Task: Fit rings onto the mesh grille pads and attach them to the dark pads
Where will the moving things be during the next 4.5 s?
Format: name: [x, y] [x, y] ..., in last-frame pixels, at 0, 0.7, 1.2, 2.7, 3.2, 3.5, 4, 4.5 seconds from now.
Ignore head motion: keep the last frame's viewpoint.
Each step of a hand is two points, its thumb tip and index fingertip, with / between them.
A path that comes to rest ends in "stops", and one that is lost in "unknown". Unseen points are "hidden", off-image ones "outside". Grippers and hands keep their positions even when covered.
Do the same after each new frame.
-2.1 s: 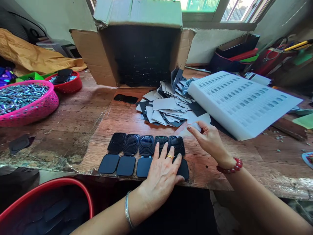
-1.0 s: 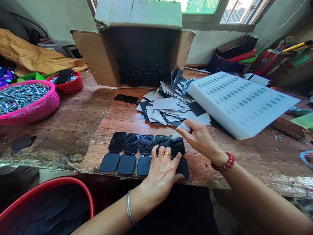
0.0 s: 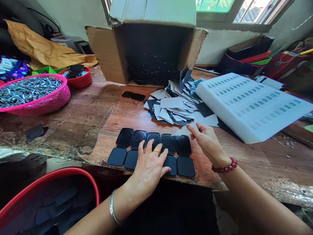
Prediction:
small white glue bottle: [187, 131] [186, 131] [173, 129] [166, 123] [162, 131] [155, 125] [167, 126] [159, 126]
left hand: [168, 167]/[167, 151] [170, 168]/[167, 152] [169, 167]/[167, 150] [156, 167]/[153, 151] [155, 167]/[153, 151] [155, 167]/[153, 151] [155, 167]/[152, 151] [137, 161]/[137, 147]
right hand: [186, 124]/[192, 134] [181, 130]/[187, 136] [168, 128]/[173, 133] [162, 121]/[169, 128] [157, 130]/[163, 136] [150, 127]/[156, 131] [163, 124]/[171, 129] unknown

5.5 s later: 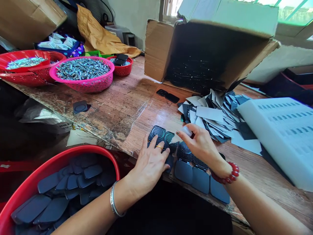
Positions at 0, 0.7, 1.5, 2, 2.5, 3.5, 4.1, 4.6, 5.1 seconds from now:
small white glue bottle: [184, 133] [194, 129] [177, 118] [171, 124] [162, 117] [214, 147] outside outside outside
left hand: [168, 165]/[169, 150] [168, 166]/[169, 151] [156, 156]/[158, 143] [156, 156]/[158, 143] [156, 157]/[158, 143] [154, 154]/[158, 143] [158, 151]/[156, 138] [179, 160]/[179, 151] [184, 161]/[183, 152]
right hand: [179, 131]/[186, 138] [188, 128]/[196, 135] [173, 116]/[179, 123] [168, 124]/[177, 130] [160, 117]/[166, 121] [215, 144]/[213, 143] [300, 194]/[306, 190] [302, 201]/outside [311, 205]/[312, 204]

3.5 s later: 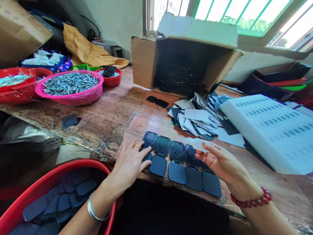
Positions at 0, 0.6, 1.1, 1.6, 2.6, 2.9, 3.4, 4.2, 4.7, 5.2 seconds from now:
small white glue bottle: [200, 146] [290, 180] [297, 185] [301, 190] [312, 195] outside outside stops
thin silver ring: hidden hidden hidden hidden hidden hidden hidden [277, 124] [223, 156] [208, 156]
left hand: [149, 159]/[151, 148] [152, 157]/[149, 144] [171, 163]/[171, 154] [175, 162]/[175, 154] [201, 176]/[201, 171] [212, 185]/[212, 175] [209, 183]/[214, 175] [218, 191]/[219, 177] stops
right hand: [201, 143]/[200, 142] [277, 178]/[282, 174] [282, 184]/[292, 184] [290, 187]/[291, 185] [300, 193]/[301, 191] outside outside [287, 118]/[282, 124] [229, 151]/[230, 157] [214, 151]/[211, 156]

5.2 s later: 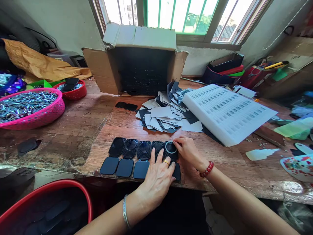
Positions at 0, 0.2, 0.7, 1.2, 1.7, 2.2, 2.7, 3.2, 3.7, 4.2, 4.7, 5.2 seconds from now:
thin silver ring: hidden hidden hidden hidden [175, 133] [158, 147] stops
thin silver ring: hidden hidden hidden hidden hidden hidden hidden hidden [213, 104] [146, 145] [144, 147] [144, 147]
left hand: [175, 177]/[175, 164] [175, 176]/[175, 164] [172, 172]/[175, 161] [172, 164]/[169, 151] [161, 171]/[159, 159] [161, 174]/[159, 159] [161, 174]/[159, 159] [159, 171]/[160, 161] [156, 173]/[156, 157] [146, 170]/[146, 159] stops
right hand: [174, 142]/[173, 147] [174, 142]/[172, 147] [221, 107]/[216, 108] [214, 108]/[214, 110] [179, 129]/[179, 129] [160, 142]/[159, 144] [162, 144]/[160, 148] [219, 104]/[215, 107] [216, 101]/[214, 104] [148, 139]/[150, 140] [147, 141]/[145, 144] [183, 115]/[181, 117]

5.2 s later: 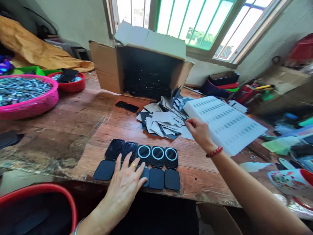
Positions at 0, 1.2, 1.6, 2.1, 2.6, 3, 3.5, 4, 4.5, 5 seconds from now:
left hand: [145, 175]/[146, 165] [128, 171]/[129, 160] [130, 173]/[129, 159] [131, 172]/[130, 159] [128, 172]/[130, 159] [129, 172]/[130, 159] [125, 169]/[129, 160] [126, 169]/[129, 159] [128, 171]/[130, 160] [114, 164]/[115, 154]

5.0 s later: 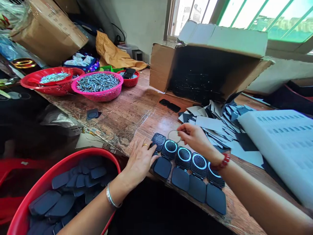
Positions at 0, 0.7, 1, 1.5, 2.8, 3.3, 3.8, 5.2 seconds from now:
thin silver ring: [175, 136] [158, 139] stops
black sheet with round die-cut pads: [246, 142] [246, 142] [246, 142] [246, 142] [246, 144] [209, 169] [195, 183] [206, 188]
left hand: [156, 156]/[157, 146] [156, 156]/[157, 147] [156, 156]/[158, 147] [155, 154]/[157, 144] [203, 205]/[203, 211] [220, 187]/[220, 181] [206, 190]/[205, 179] [216, 194]/[207, 184]
right hand: [179, 133]/[178, 134] [165, 135]/[161, 139] [166, 141]/[163, 145] [195, 160]/[194, 165] [264, 149]/[259, 149] [214, 201]/[214, 190] [212, 183]/[205, 173] outside/[299, 228]

